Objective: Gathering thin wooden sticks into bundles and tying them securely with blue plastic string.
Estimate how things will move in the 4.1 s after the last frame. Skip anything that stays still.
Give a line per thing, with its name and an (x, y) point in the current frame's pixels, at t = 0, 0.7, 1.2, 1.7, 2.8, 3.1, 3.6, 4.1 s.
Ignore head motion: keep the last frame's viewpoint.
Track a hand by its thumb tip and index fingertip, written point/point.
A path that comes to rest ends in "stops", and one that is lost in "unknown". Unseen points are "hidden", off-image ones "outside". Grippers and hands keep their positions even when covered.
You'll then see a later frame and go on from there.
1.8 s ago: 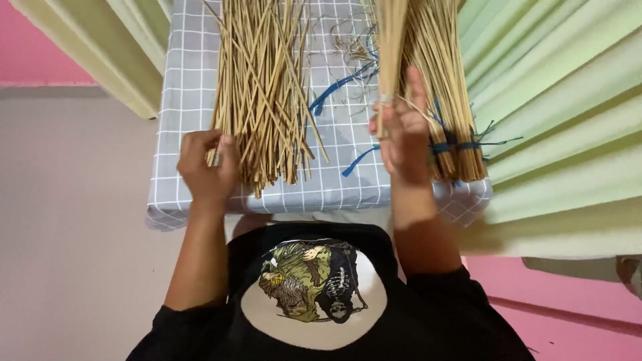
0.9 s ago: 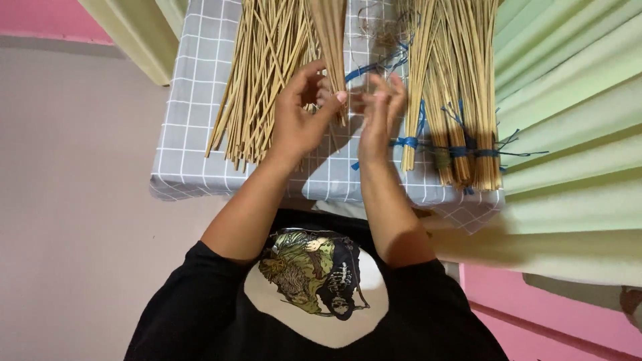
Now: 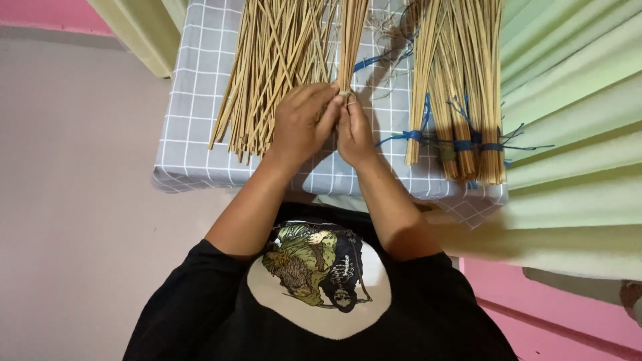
bundle of thin wooden sticks: (350, 45) (341, 50) (333, 51) (340, 51) (340, 51) (327, 48) (380, 44) (276, 44)
beige twine tie: (345, 94) (344, 95) (341, 95) (337, 101) (326, 93) (321, 96) (376, 98) (330, 132)
left hand: (340, 100)/(339, 91) (336, 100)/(336, 95) (342, 116)/(343, 106) (320, 101)/(329, 90) (317, 96)/(314, 95) (306, 91)/(300, 65) (323, 92)/(321, 81) (289, 32)/(300, 77)
right hand: (342, 105)/(328, 92) (342, 109)/(336, 90) (328, 111)/(327, 95) (340, 111)/(335, 106) (343, 111)/(334, 110) (341, 115)/(325, 110) (384, 116)/(357, 114) (336, 137)/(332, 101)

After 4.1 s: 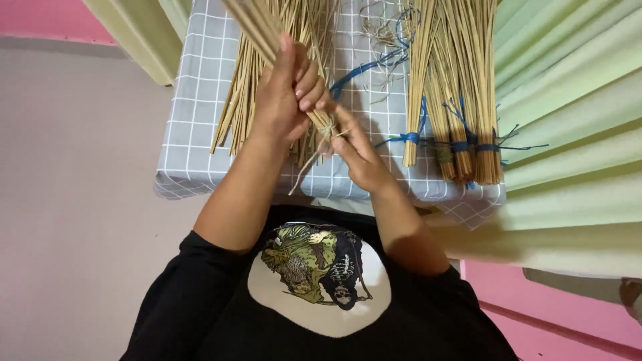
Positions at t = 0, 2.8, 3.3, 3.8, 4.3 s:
bundle of thin wooden sticks: (273, 48) (132, 127) (278, 75) (219, 74) (230, 84)
left hand: (285, 37)/(297, 80) (145, 113)/(185, 126) (341, 127)/(346, 78) (295, 125)/(321, 132) (301, 140)/(322, 151)
right hand: (333, 139)/(329, 103) (424, 36)/(419, 31) (398, 8)/(400, 55) outside/(434, 47) (431, 141)/(432, 146)

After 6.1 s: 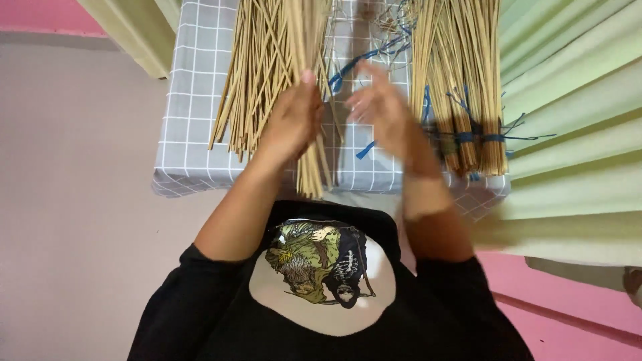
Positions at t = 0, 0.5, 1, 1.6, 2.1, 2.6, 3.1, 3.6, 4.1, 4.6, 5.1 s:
bundle of thin wooden sticks: (307, 70) (359, 74) (382, 94) (377, 103) (392, 71) (366, 59) (365, 65) (390, 67) (391, 68) (385, 68) (379, 69)
left hand: (310, 75)/(317, 115) (350, 87)/(364, 93) (367, 129)/(377, 124) (346, 164)/(357, 149) (311, 82)/(330, 95) (292, 91)/(280, 87) (349, 117)/(346, 111) (334, 119)/(334, 111) (315, 123)/(315, 118) (310, 105)/(271, 58) (320, 133)/(290, 80)
right hand: (361, 93)/(364, 61) (360, 115)/(368, 97) (378, 145)/(372, 126) (351, 184)/(349, 155) (373, 103)/(367, 114) (357, 87)/(350, 92) (351, 92)/(351, 99) (371, 86)/(368, 94) (375, 87)/(372, 93) (372, 90)/(368, 93) (365, 91)/(367, 90)

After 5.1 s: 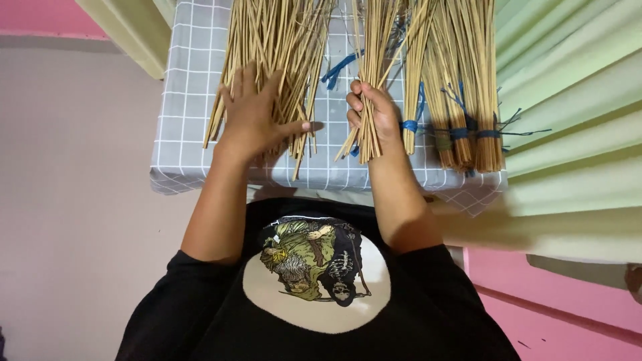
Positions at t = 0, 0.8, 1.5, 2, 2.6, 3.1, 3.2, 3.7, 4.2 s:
bundle of thin wooden sticks: (374, 62) (369, 64) (372, 61) (371, 66) (366, 63) (360, 64) (359, 63) (368, 66) (360, 65)
left hand: (313, 127)/(283, 74) (341, 110)/(348, 110) (271, 96)/(267, 86) (344, 111)/(340, 111) (273, 83)/(261, 92) (341, 123)/(334, 126) (336, 123)/(333, 128) (266, 84)/(264, 89) (342, 127)/(336, 131)
right hand: (361, 85)/(362, 83) (356, 91)/(360, 87) (352, 91)/(357, 87) (344, 97)/(348, 89) (347, 92)/(346, 88) (339, 100)/(343, 99) (338, 101)/(341, 99) (349, 88)/(349, 90) (339, 94)/(341, 94)

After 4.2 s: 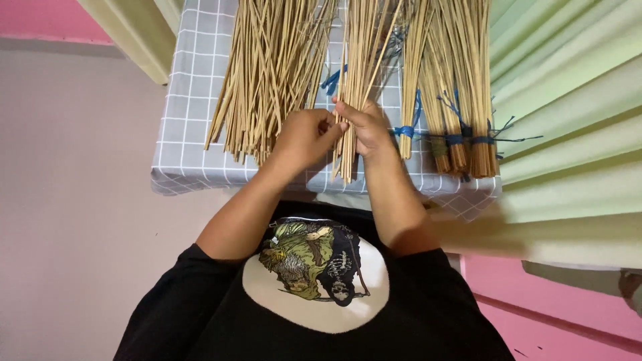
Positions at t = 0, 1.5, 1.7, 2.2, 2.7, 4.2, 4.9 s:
bundle of thin wooden sticks: (359, 72) (362, 65) (377, 64) (370, 68) (366, 71) (366, 74) (375, 75)
left hand: (341, 131)/(336, 135) (331, 123)/(330, 133) (301, 107)/(302, 111) (278, 105)/(266, 115) (351, 130)/(342, 137) (338, 130)/(332, 135) (273, 93)/(264, 107)
right hand: (338, 100)/(340, 100) (338, 97)/(336, 93) (354, 89)/(351, 86) (349, 91)/(344, 93) (346, 90)/(341, 95) (347, 90)/(338, 87) (350, 90)/(345, 83)

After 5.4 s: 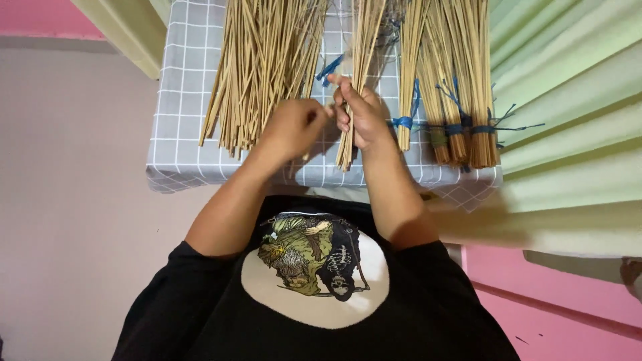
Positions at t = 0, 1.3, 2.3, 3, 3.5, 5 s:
left hand: (327, 119)/(327, 127) (328, 128)/(326, 133) (278, 94)/(272, 101) (304, 108)/(306, 117) (275, 84)/(266, 90) (287, 94)/(278, 107)
right hand: (346, 81)/(331, 80) (338, 87)/(328, 81) (346, 85)/(341, 90) (343, 84)/(332, 78) (346, 80)/(333, 84) (342, 84)/(336, 96)

